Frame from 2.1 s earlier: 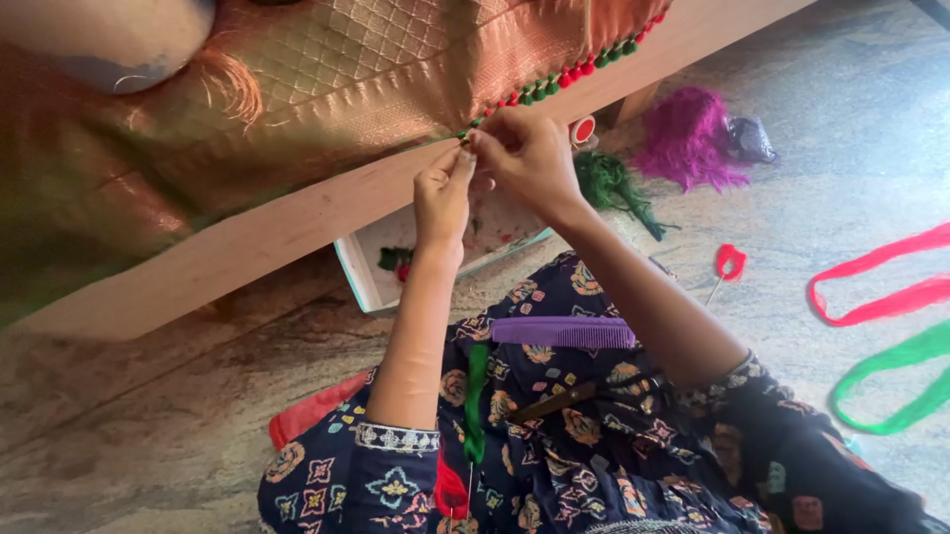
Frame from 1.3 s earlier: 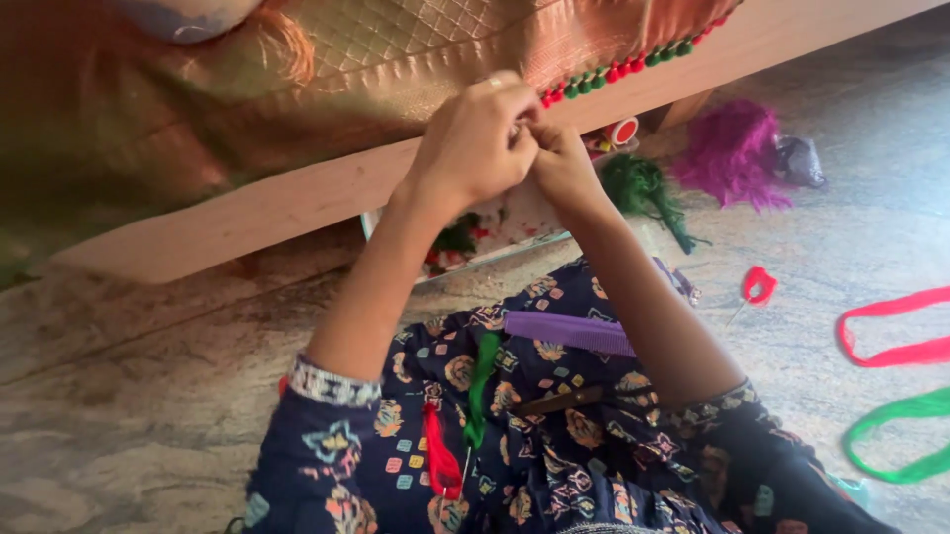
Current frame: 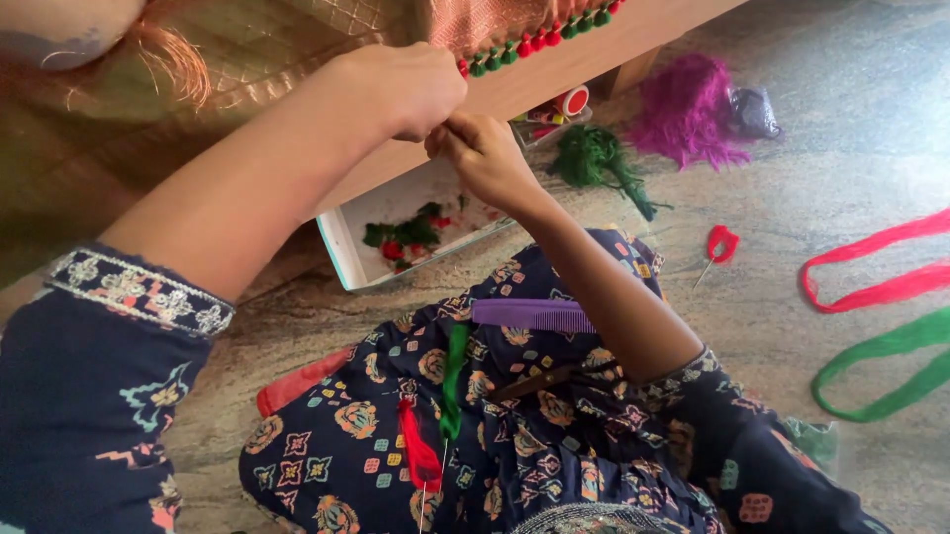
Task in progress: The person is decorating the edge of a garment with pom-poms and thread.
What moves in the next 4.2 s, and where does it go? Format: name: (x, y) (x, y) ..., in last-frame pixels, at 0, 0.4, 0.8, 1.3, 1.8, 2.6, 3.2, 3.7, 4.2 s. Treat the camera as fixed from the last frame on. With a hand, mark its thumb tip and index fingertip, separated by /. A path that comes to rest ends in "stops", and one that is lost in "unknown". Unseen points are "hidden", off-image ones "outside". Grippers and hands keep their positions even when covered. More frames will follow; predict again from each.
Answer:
black-handled scissors: (561, 375) (561, 375) (559, 377) (584, 321) (566, 171) stops
copper and green silk saree with pom-pom edge: (282, 52) (273, 42) (285, 46) (300, 19) (336, 18) (353, 8) (336, 9) stops
left hand: (403, 123)/(422, 124) (416, 109)/(424, 113) (423, 108)/(428, 109) (434, 74)/(447, 67) (458, 78)/(472, 71) (460, 76)/(480, 62) (453, 75)/(467, 70) stops
right hand: (437, 129)/(437, 144) (508, 274)/(506, 276) (605, 391)/(585, 370) (596, 354)/(607, 339) (562, 245)/(591, 239) (560, 240)/(593, 238) (564, 242)/(595, 238) (560, 233)/(593, 230) (565, 231)/(598, 233)

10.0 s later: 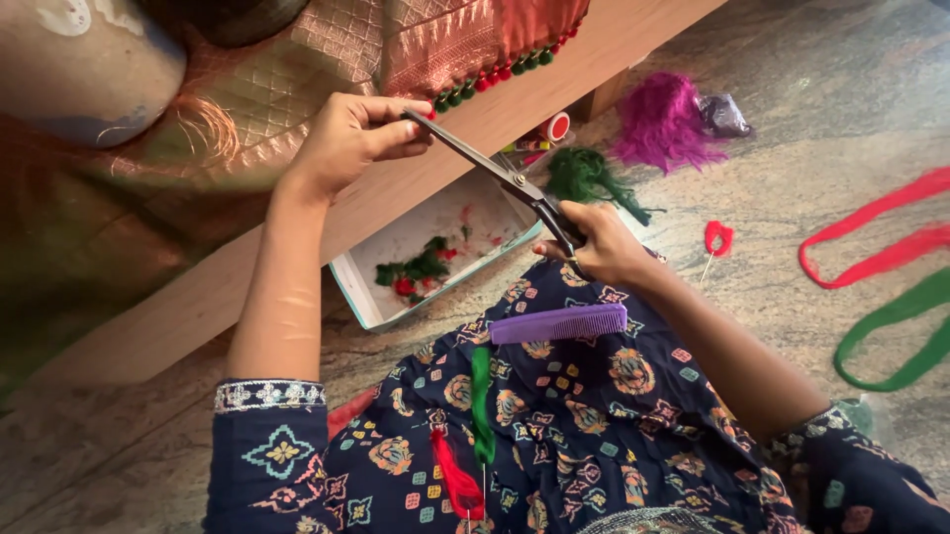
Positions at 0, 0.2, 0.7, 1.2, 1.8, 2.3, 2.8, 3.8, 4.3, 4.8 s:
black-handled scissors: (525, 190) (530, 184) (528, 191) (530, 187) (522, 184) (532, 185) (525, 185) (564, 366) (580, 402) (563, 398)
copper and green silk saree with pom-pom edge: (300, 98) (298, 100) (302, 101) (294, 98) (293, 100) (293, 101) (294, 103) (275, 131) stops
left hand: (413, 127)/(430, 109) (415, 123)/(427, 110) (412, 127)/(428, 112) (407, 122)/(422, 112) (406, 130)/(423, 119) (408, 130)/(418, 126) (406, 135)/(421, 126) (395, 151)/(412, 153) (372, 151)/(400, 160) (401, 152)/(408, 149)
right hand: (535, 250)/(567, 242) (539, 247)/(572, 239) (540, 251)/(569, 241) (541, 253)/(576, 240) (537, 245)/(571, 235) (545, 253)/(581, 237) (543, 245)/(580, 235) (621, 390)/(615, 371) (640, 412)/(624, 392) (453, 193)/(448, 188)

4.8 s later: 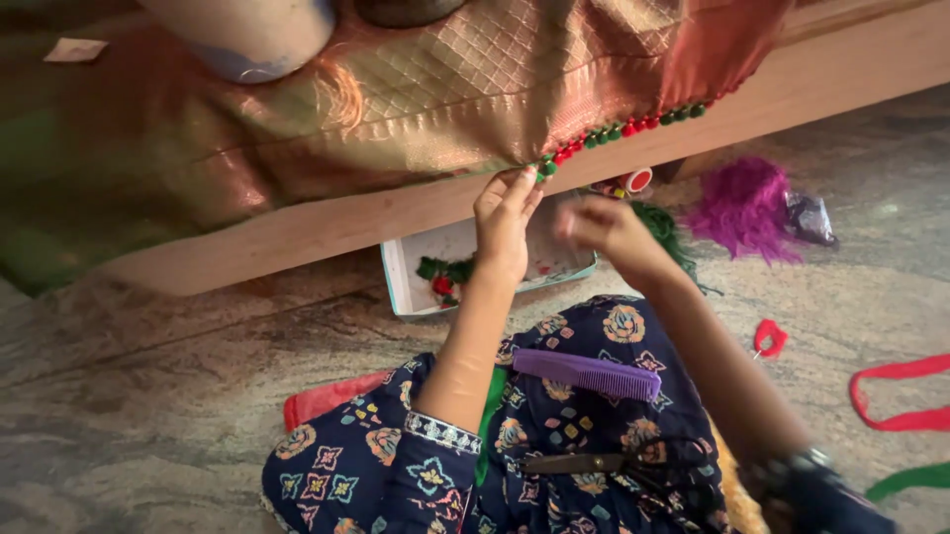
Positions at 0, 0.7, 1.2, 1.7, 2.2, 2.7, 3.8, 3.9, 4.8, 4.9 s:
black-handled scissors: (606, 463) (606, 463) (606, 463) (606, 463) (606, 463) (606, 463) (681, 365) (709, 322) (693, 227) (694, 227)
copper and green silk saree with pom-pom edge: (419, 113) (420, 119) (421, 108) (423, 110) (426, 106) (418, 102) (432, 126) stops
left hand: (527, 170)/(534, 168) (537, 165)/(537, 171) (546, 162)/(545, 172) (518, 150)/(533, 153) (514, 141)/(528, 141) (496, 154)/(507, 151) (527, 188)/(529, 187) (528, 189)/(530, 186) (524, 181)/(527, 179) (523, 180)/(527, 179)
right hand: (566, 224)/(559, 217) (566, 177)/(570, 175) (692, 103)/(639, 121) (754, 81)/(742, 79) (767, 73)/(756, 71) (608, 246)/(608, 247) (716, 400)/(724, 380) (727, 341)/(724, 338) (713, 257)/(711, 237) (718, 259)/(705, 234)

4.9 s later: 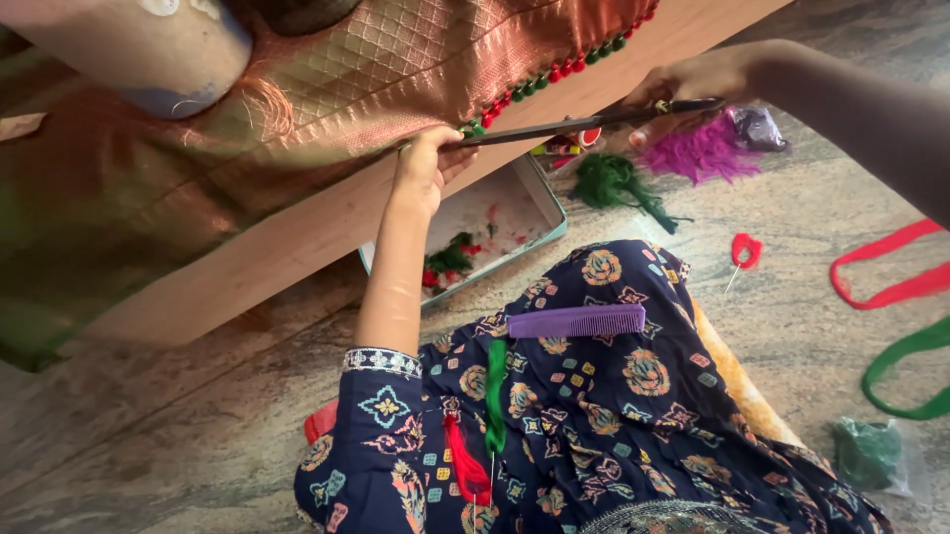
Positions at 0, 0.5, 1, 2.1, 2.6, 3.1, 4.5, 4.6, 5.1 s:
black-handled scissors: (597, 120) (597, 123) (614, 137) (610, 368) (587, 389) stops
copper and green silk saree with pom-pom edge: (349, 96) (349, 97) (348, 96) (334, 99) (325, 107) stops
left hand: (451, 132)/(455, 131) (450, 134)/(454, 135) (443, 128)/(449, 133) (426, 120)/(448, 115) (451, 120)/(456, 124) (460, 132)/(462, 130) (462, 125)/(471, 125) (454, 125)/(464, 121) (445, 126)/(455, 122)
right hand: (636, 152)/(627, 138) (631, 153)/(626, 148) (639, 167)/(642, 155) (658, 376)/(661, 352) (555, 287)/(555, 281) (490, 130)/(494, 129) (632, 15)/(619, 12) (633, 19)/(623, 15) (636, 9)/(625, 15)

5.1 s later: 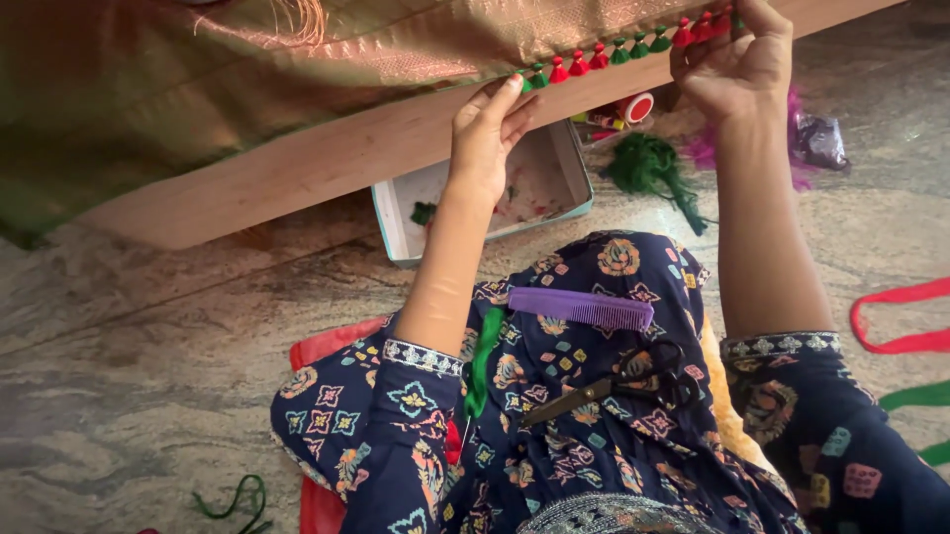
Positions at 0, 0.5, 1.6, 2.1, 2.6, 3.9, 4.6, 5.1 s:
purple comb: (580, 307) (580, 307) (580, 307) (580, 307) (580, 307) (580, 307) (580, 307) (546, 295)
green thread bundle with needle: (482, 362) (482, 362) (482, 362) (482, 362) (482, 362) (465, 332) (500, 299) (506, 278)
red thread bundle with needle: (453, 441) (453, 441) (410, 392) (426, 398) (434, 389) (373, 412) (358, 420) (358, 420)
copper and green silk saree with pom-pom edge: (386, 40) (360, 70) hidden (311, 33) stops
left hand: (510, 80)/(520, 78) (460, 132)/(483, 122) (439, 451)/(428, 459) (449, 454)/(445, 455) (414, 432)/(408, 432) (327, 434)/(322, 433) (496, 289)/(500, 267) (500, 221)/(509, 214)
right hand: outside (802, 19)/(784, 22) (478, 437)/(455, 426) (488, 430)/(470, 423) (470, 405)/(454, 384) (480, 323)/(469, 315) (485, 272)/(474, 269) (572, 322)/(569, 278)

